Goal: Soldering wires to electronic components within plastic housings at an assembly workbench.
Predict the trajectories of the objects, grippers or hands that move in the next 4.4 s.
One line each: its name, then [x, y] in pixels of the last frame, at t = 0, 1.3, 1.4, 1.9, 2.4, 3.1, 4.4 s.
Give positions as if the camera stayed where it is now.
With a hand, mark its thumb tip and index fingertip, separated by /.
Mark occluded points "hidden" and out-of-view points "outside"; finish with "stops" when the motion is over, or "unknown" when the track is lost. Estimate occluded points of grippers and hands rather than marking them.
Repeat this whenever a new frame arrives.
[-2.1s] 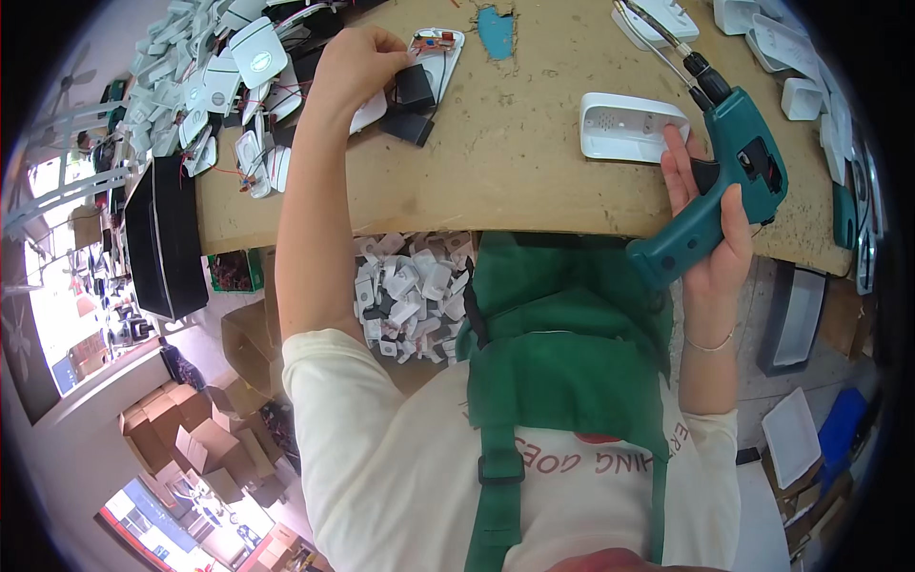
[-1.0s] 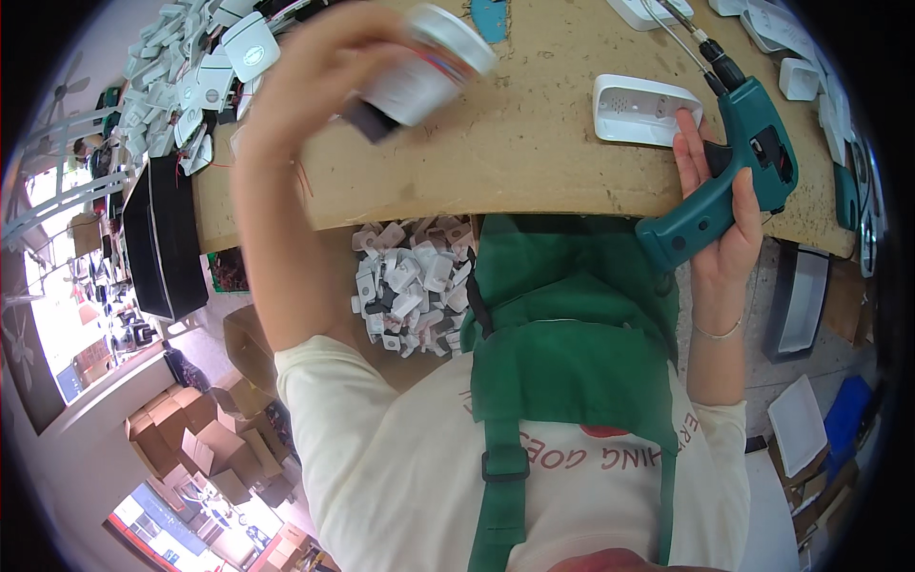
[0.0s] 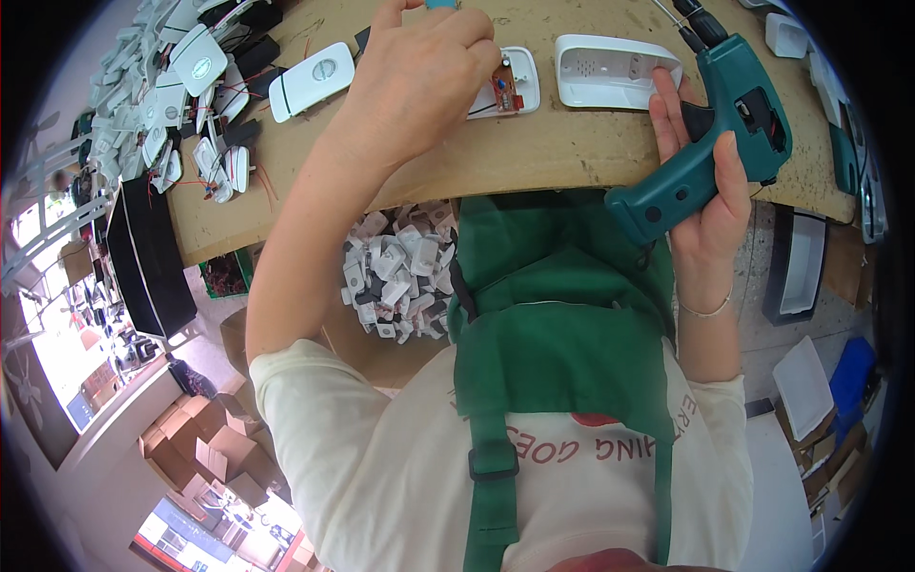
teal soldering gun: [726, 126] hidden hidden [725, 117] [719, 135] [714, 129] [734, 159]
white plastic housing shell: [618, 73] hidden hidden [601, 50] [596, 45] [596, 45] [618, 55]
white lid with circuit board, wires and battery: [493, 83] [507, 95] [510, 108] [583, 130] [568, 133] [555, 137] [575, 127]
left hand: [502, 60]/[501, 58] [517, 80]/[524, 68] [520, 89]/[525, 72] [584, 102]/[600, 88] [585, 102]/[597, 83] [587, 87]/[590, 69] [604, 44]/[608, 37]

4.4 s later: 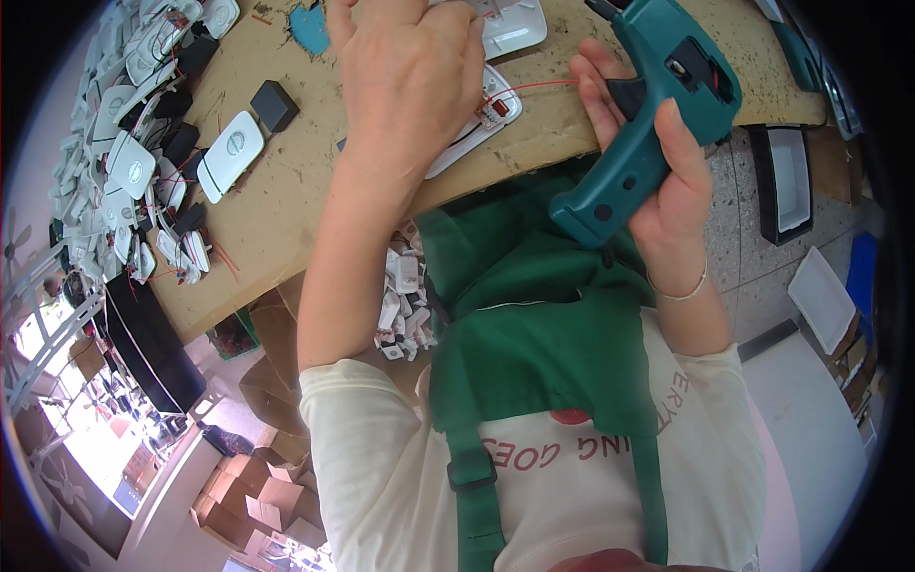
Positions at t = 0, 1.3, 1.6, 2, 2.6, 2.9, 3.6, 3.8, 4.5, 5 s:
teal soldering gun: [669, 93] [701, 151] [692, 138] [690, 132] [694, 129] [695, 128] [701, 126] stops
right hand: [671, 93]/[622, 46] [653, 211]/[667, 151] [647, 197]/[660, 148] [650, 194]/[664, 150] [652, 191]/[669, 156] [652, 192]/[667, 158] [655, 190]/[671, 159] [658, 189]/[676, 147] [657, 189]/[677, 154] [657, 190]/[675, 155]

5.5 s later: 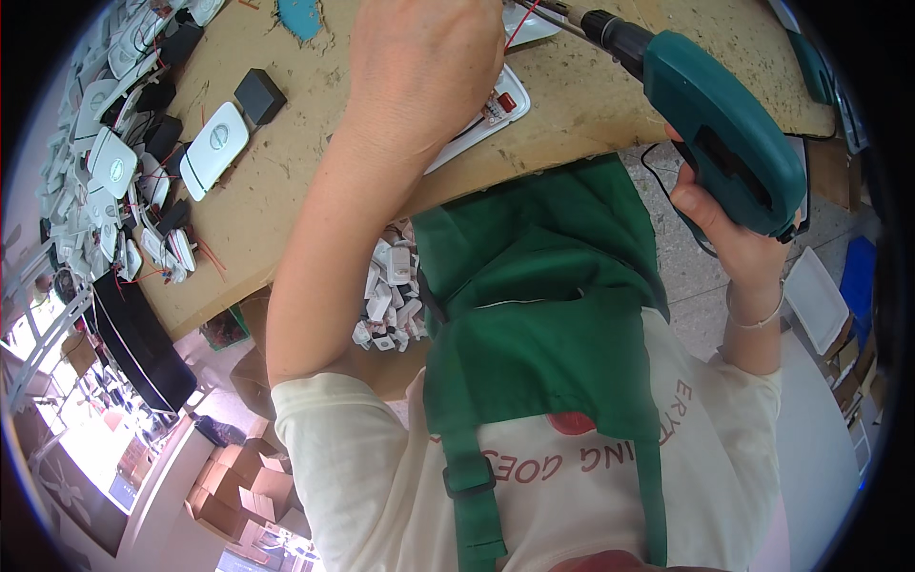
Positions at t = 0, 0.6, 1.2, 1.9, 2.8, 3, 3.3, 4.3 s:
teal soldering gun: [716, 129] [719, 134] [714, 135] [768, 212] [724, 159] [720, 137] [715, 129] [725, 143]
left hand: outside outside outside [481, 5]/outside [487, 3]/outside [484, 1]/outside [483, 0]/outside outside
right hand: [668, 195]/[689, 162] [668, 200]/[691, 167] [666, 200]/[687, 168] [705, 270]/[725, 199] [678, 220]/[693, 159] [673, 201]/[688, 146] [670, 192]/[684, 145] [674, 206]/[693, 158]

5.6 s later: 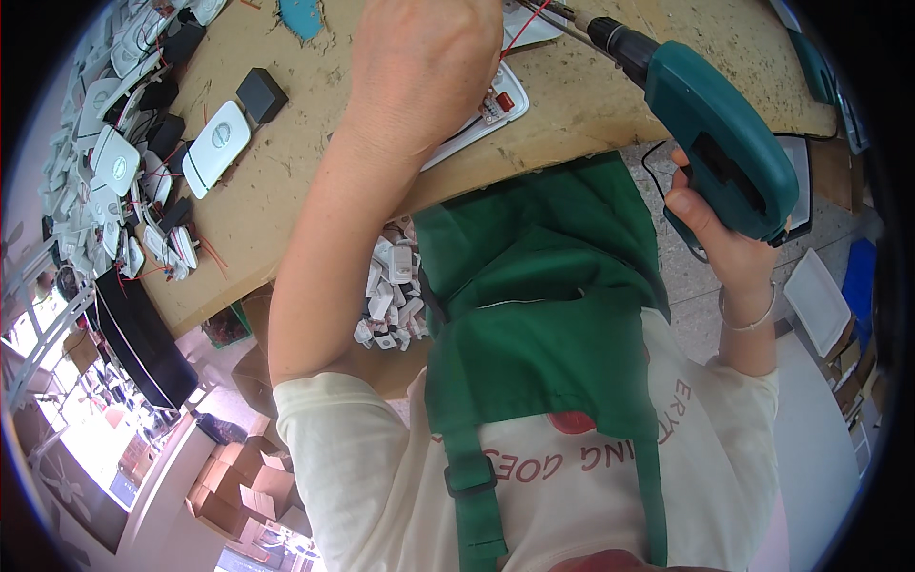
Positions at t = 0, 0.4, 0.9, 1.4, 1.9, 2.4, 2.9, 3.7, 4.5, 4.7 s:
teal soldering gun: [713, 136] [714, 136] [712, 137] [713, 139] [717, 143] [718, 161] [778, 210] [704, 85] [703, 63] [768, 149]
left hand: outside outside outside outside outside outside outside [540, 28]/outside [537, 27]/[533, 12] [495, 22]/[494, 10]
right hand: [666, 199]/[683, 158] [663, 199]/[682, 159] [665, 205]/[682, 152] [662, 201]/[682, 168] [664, 204]/[685, 174] [666, 224]/[688, 185] [731, 262]/[747, 171] [725, 102]/[641, 26] [788, 119]/outside [760, 206]/[717, 108]

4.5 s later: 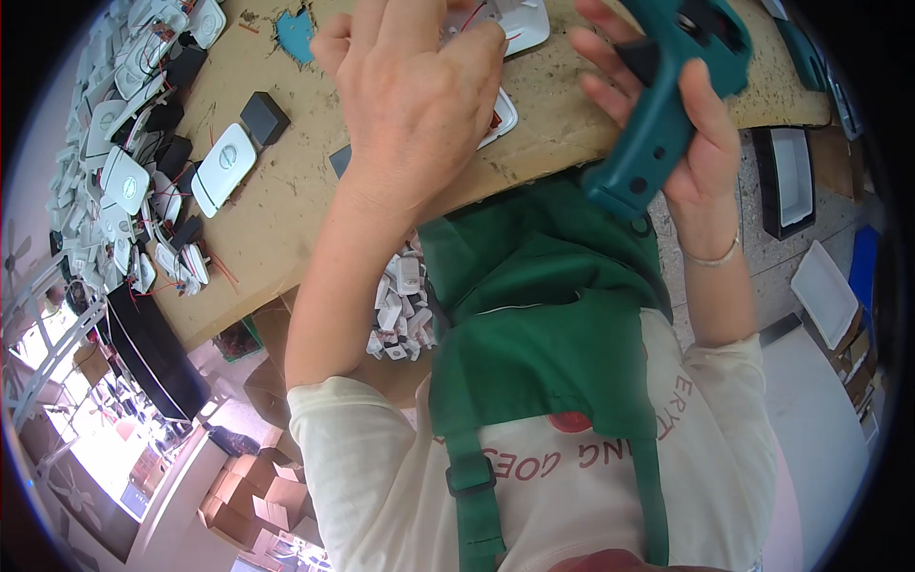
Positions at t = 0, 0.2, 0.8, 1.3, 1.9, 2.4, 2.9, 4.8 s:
teal soldering gun: [682, 64] [757, 144] [718, 145] [709, 133] [705, 130] [699, 137] hidden [698, 135]
left hand: [518, 44]/[513, 30] [480, 40]/[478, 28] [471, 31]/[468, 26] [472, 28]/[465, 29] stops
right hand: [771, 113]/outside [751, 203]/[705, 107] [678, 211]/[686, 154] [667, 204]/[680, 151] [665, 201]/[683, 158] [658, 205]/[679, 170] unknown

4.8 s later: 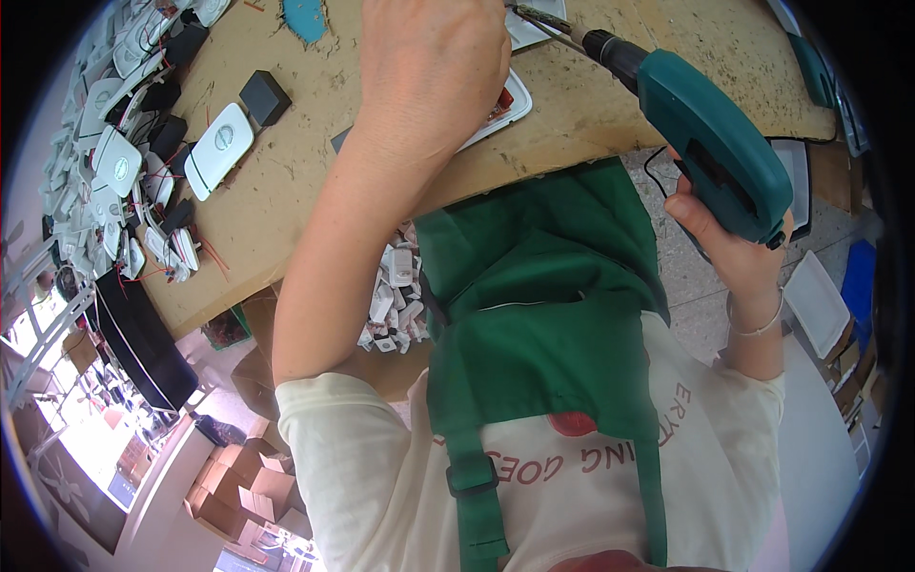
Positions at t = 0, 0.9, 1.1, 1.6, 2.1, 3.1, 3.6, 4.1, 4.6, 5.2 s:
teal soldering gun: [709, 140] [711, 139] [716, 142] [747, 171] [696, 79] [665, 73] [716, 76] [748, 84] [749, 88] [742, 94]
white plastic housing shell: [523, 23] [523, 23] [523, 24] [521, 21] [515, 14] [487, 13] [393, 144] hidden hidden hidden
white lid with circuit board, wires and battery: [492, 119] [492, 119] [492, 119] [492, 119] [492, 119] [444, 89] [358, 198] hidden hidden hidden
white plastic housing shell: hidden hidden hidden hidden hidden hidden hidden outside outside [430, 65]
left hand: [487, 15]/[477, 14] [486, 13]/[478, 15] [483, 12]/[475, 14] [484, 13]/[476, 14] [484, 16]/[476, 12] [478, 94]/outside [354, 248]/[328, 165] [372, 215]/[355, 164] outside [374, 42]/[359, 25]
right hand: [665, 206]/[688, 157] [666, 204]/[687, 172] [668, 210]/[689, 161] [692, 225]/[709, 169] [721, 74]/[620, 11] [707, 43]/outside [755, 102]/[661, 18] [778, 123]/[711, 35] [778, 140]/[717, 50] [770, 152]/[703, 53]

